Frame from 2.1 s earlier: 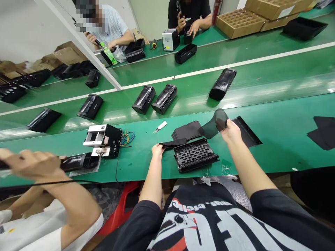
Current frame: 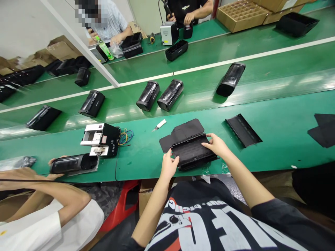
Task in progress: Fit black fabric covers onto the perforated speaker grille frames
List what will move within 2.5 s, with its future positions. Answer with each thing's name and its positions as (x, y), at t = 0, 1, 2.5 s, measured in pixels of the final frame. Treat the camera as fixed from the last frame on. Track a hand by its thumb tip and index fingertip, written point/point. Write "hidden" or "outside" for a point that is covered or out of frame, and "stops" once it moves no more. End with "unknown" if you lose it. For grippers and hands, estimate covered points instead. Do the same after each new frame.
black fabric cover: (191, 150) (193, 146) (216, 126)
black perforated speaker grille frame: (192, 151) (194, 147) (216, 126)
left hand: (178, 157)/(172, 149) (170, 150)/(165, 140) (168, 139)/(167, 139)
right hand: (203, 143)/(206, 136) (214, 139)/(210, 139) (198, 143)/(197, 141)

